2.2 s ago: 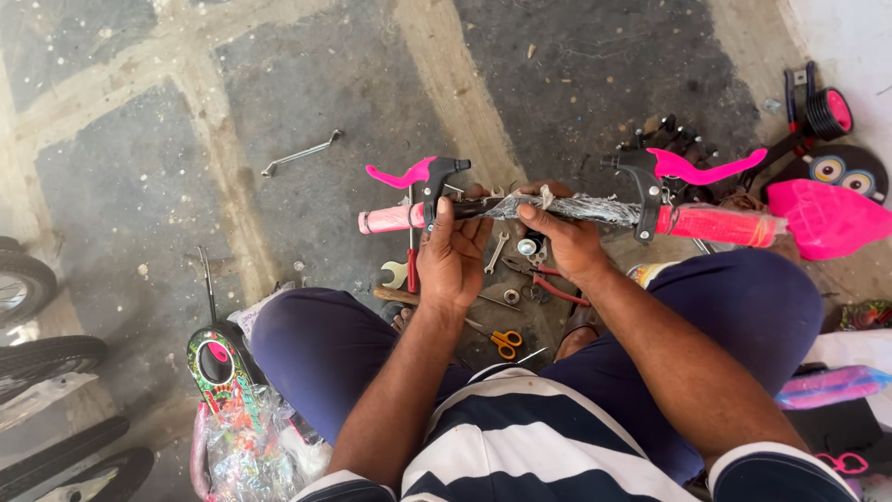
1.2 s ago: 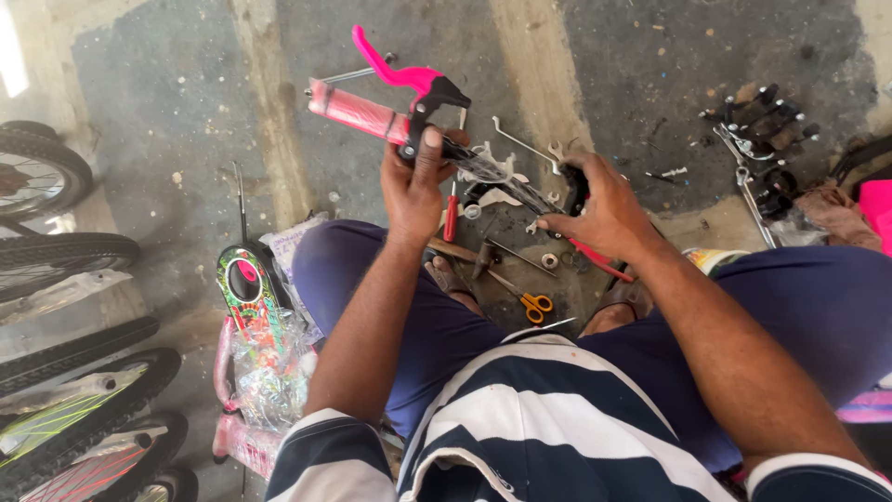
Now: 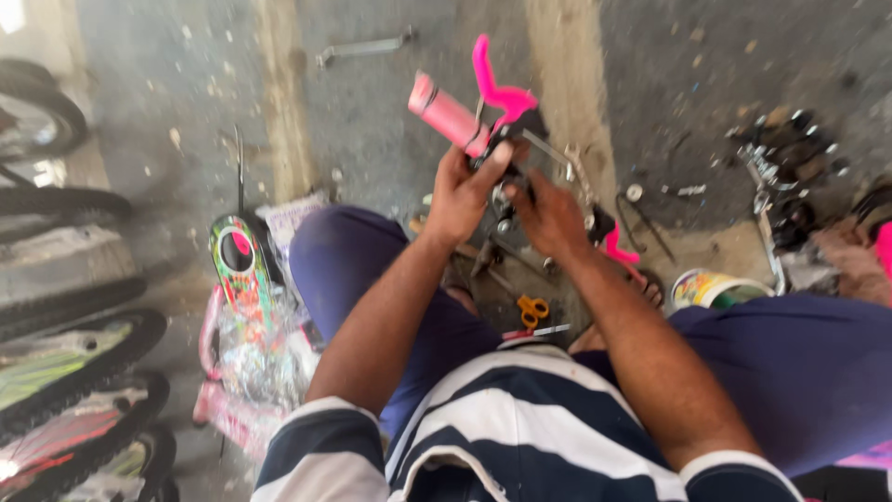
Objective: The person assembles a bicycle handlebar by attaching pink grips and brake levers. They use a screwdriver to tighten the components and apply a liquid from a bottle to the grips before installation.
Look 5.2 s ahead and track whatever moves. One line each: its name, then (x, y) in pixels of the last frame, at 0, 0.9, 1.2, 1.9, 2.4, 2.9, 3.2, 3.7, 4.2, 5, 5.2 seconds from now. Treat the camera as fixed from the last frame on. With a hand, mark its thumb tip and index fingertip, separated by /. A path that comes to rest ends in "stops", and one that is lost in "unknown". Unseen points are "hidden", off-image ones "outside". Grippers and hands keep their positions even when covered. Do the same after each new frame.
handlebar with pink grips and brake levers: (519, 188) (519, 101) (534, 124) (566, 133) (561, 244) (582, 248) stops
short red-handled screwdriver: (532, 332) (532, 332) (532, 332) (536, 313) (665, 255) (627, 234) (648, 204) (640, 241) (612, 229) (631, 252) (670, 185)
red-handled pliers: hidden (605, 235) (608, 259) stops
left hand: (507, 152)/(510, 136) (479, 114)/(429, 98) (496, 116)/(445, 92) (500, 115)/(456, 89) (563, 197)/(523, 198) (598, 218)/(588, 210) (620, 230)/(622, 228) (606, 263)/(604, 254) (577, 242)/(574, 214) (594, 260)/(585, 242) (621, 216)/(610, 184)
right hand: (507, 190)/(518, 176) (611, 260)/(631, 253) (579, 290)/(573, 286) (554, 312)/(553, 310) (699, 193)/(682, 208) (657, 176)/(647, 191) (659, 192)/(635, 202) (715, 174)/(704, 175) (646, 240)/(636, 221) (617, 254)/(624, 245) (740, 218)/(759, 195)

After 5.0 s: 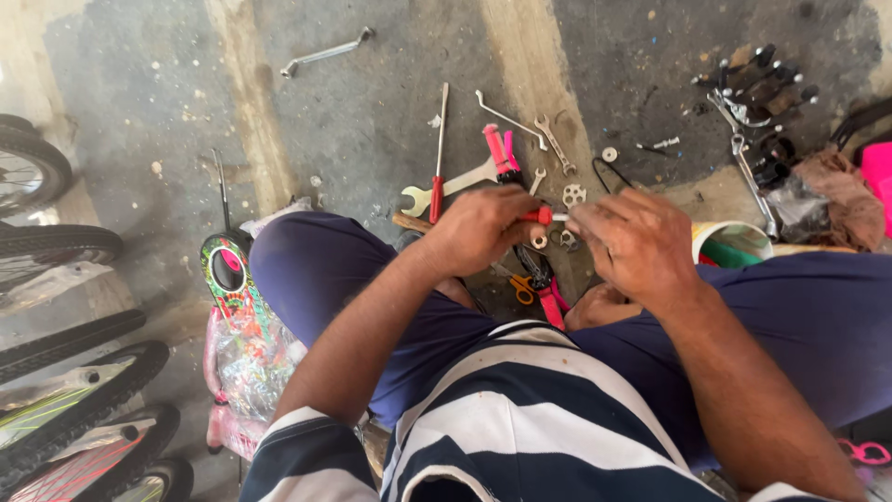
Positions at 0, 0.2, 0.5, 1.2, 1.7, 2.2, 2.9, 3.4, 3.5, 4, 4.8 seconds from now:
handlebar with pink grips and brake levers: (524, 237) (524, 237) (524, 237) (529, 172) (376, 223) (313, 260) (352, 249) (380, 245) (380, 241) (390, 237) (381, 228)
short red-handled screwdriver: (552, 216) (584, 146) (728, 149) (585, 150) (520, 202) (554, 230) (511, 257) (525, 271) (517, 269) (515, 270) (526, 274)
left hand: (545, 231)/(537, 214) (565, 183)/(552, 152) (552, 140)/(547, 133) (545, 153)/(518, 151) (497, 136)/(466, 116) (474, 193)/(461, 177) (497, 205)/(477, 193) (515, 206)/(483, 199) (513, 205)/(481, 198) (515, 205)/(478, 201) (507, 199)/(477, 189)
right hand: (568, 222)/(574, 212) (667, 169)/(689, 144) (728, 146)/(693, 152) (580, 175)/(592, 146) (491, 233)/(518, 215) (531, 252)/(543, 242) (552, 297)/(517, 264) (531, 309)/(540, 274) (532, 289)/(534, 268) (538, 301)/(528, 273) (529, 290)/(521, 274)

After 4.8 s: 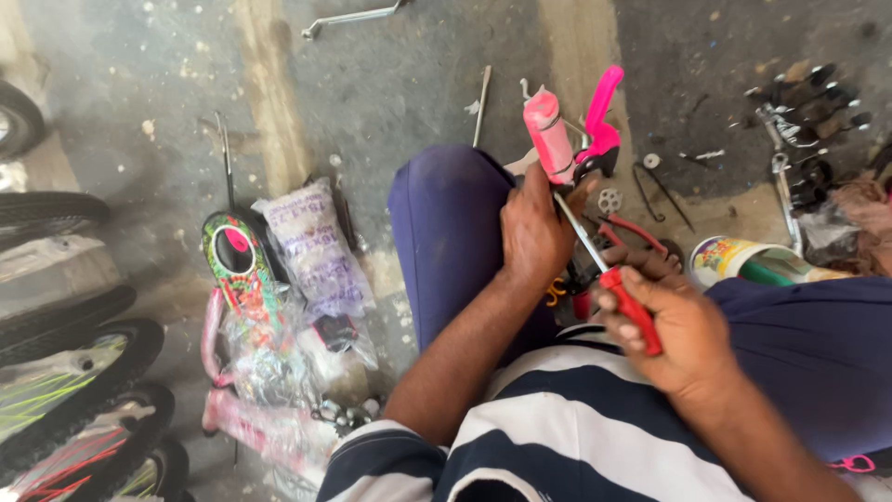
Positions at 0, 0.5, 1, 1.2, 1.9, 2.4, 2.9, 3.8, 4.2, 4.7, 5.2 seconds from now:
handlebar with pink grips and brake levers: (571, 216) (571, 222) (576, 221) (575, 223) (579, 208) (491, 167) (404, 234) (412, 248) (441, 270) (421, 239) (638, 123)
short red-handled screwdriver: (604, 269) (606, 262) (602, 264) (602, 269) (633, 248) (750, 265) (593, 244) (579, 291) (511, 326) (701, 233) outside
left hand: (593, 190)/(559, 177) (590, 187)/(556, 175) (592, 187)/(559, 178) (595, 189)/(560, 175) (579, 172)/(554, 159) (334, 133)/(336, 107) (333, 213)/(322, 216) (348, 224)/(329, 219) (424, 247)/(421, 248) (317, 208)/(324, 206) (598, 216)/(560, 198)
right hand: (609, 286)/(598, 269) (628, 274)/(609, 260) (610, 286)/(606, 263) (612, 289)/(600, 259) (635, 286)/(635, 252) (696, 259)/(688, 225) (565, 258)/(569, 233) (633, 319)/(589, 282) (526, 355)/(507, 311) (662, 272)/(686, 236) outside

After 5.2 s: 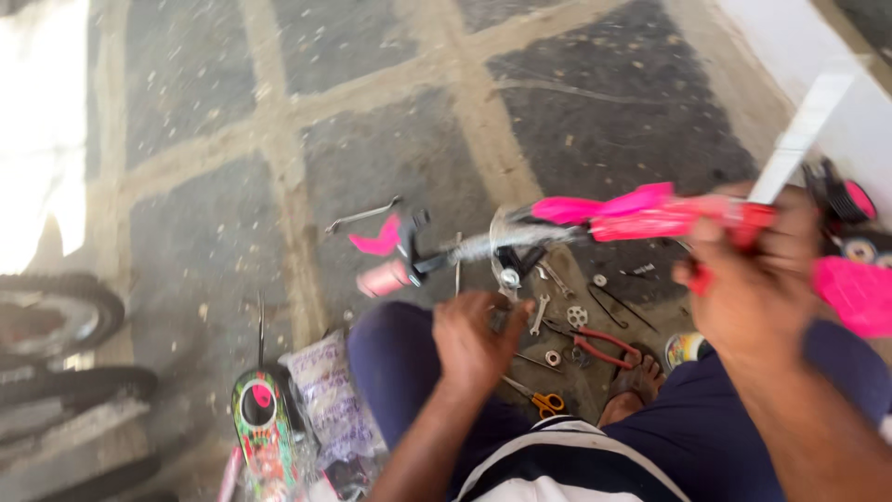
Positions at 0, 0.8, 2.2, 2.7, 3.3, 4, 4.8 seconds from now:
handlebar with pink grips and brake levers: (513, 234) (557, 324) (514, 327) (513, 327) (511, 328) (518, 331) (522, 333)
short red-handled screwdriver: (760, 202) (570, 228) (520, 237) (566, 314) (565, 331) (566, 330) (579, 332)
left hand: (533, 307)/(505, 298) (545, 322)/(557, 290) (502, 319)/(498, 295) (501, 315)/(497, 297) (504, 317)/(500, 298) (511, 322)/(505, 301) (517, 327)/(510, 299)
right hand: (705, 218)/(741, 199) (562, 274)/(563, 248) (517, 262)/(514, 244) (591, 354)/(574, 312) (575, 343)/(570, 321) (590, 353)/(584, 331) (600, 370)/(596, 336)

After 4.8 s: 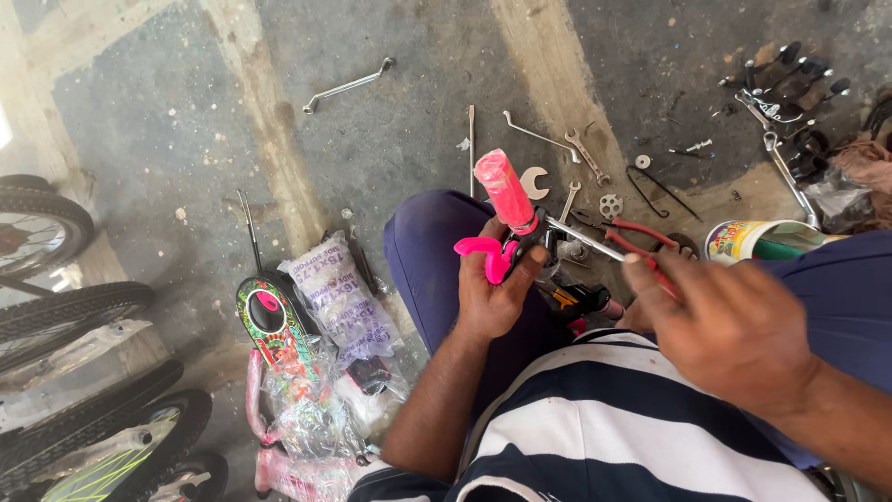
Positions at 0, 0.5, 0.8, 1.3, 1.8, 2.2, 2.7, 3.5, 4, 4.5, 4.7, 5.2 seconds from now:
handlebar with pink grips and brake levers: (546, 257) (550, 257) (548, 255) (552, 255) (550, 257) (553, 262) (550, 258) (547, 255) (498, 203) (597, 157) (608, 160) (592, 157)
short red-handled screwdriver: (623, 258) (620, 261) (621, 264) (622, 267) (614, 272) (623, 270) (624, 274) (623, 267) (625, 231) (572, 194) stops
scrap of clear plastic wrap: hidden hidden hidden hidden hidden hidden hidden hidden (494, 215) (575, 174) (595, 174) (613, 258)
left hand: (541, 250)/(532, 213) (544, 253)/(534, 217) (541, 246)/(530, 210) (547, 250)/(536, 212) (544, 253)/(536, 216) (549, 257)/(539, 223) (548, 254)/(536, 215) (544, 251)/(534, 215) (453, 151)/(451, 130) (543, 195)/(490, 107) (612, 227)/(562, 157) (620, 201)/(618, 194)
right hand: (648, 305)/(646, 264) (640, 291)/(640, 252) (632, 302)/(640, 267) (647, 298)/(643, 260) (639, 300)/(634, 268) (651, 301)/(642, 268) (637, 284)/(631, 265) (639, 277)/(619, 266) (625, 210)/(629, 198) (609, 192)/(604, 133) (624, 202)/(613, 143) (601, 191)/(590, 174)

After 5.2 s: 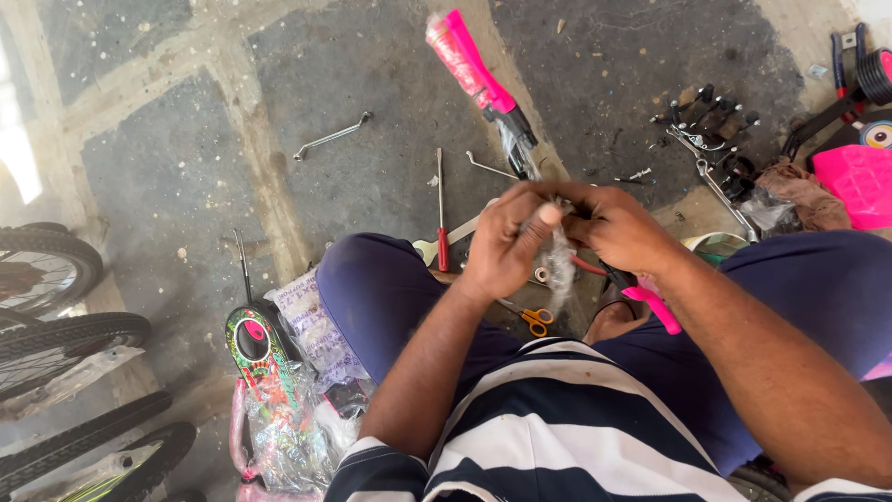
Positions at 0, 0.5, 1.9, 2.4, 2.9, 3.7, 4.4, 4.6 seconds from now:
handlebar with pink grips and brake levers: (546, 188) (579, 168) hidden hidden (576, 260) (620, 218) (605, 211) (595, 203)
scrap of clear plastic wrap: (559, 265) (522, 295) hidden hidden hidden hidden hidden hidden
thin dark metal tool: (348, 295) (348, 295) (348, 295) (348, 295) (348, 295) (363, 286) (377, 279) (384, 262)
left hand: (559, 214)/(562, 212) (508, 246)/(506, 264) (317, 378)/(317, 377) (341, 369)/(335, 364) (344, 368)/(332, 369) (357, 377)/(336, 375) (379, 303)/(379, 296) (337, 262)/(333, 248)
right hand: (555, 216)/(547, 204) (566, 195)/(567, 179) unknown

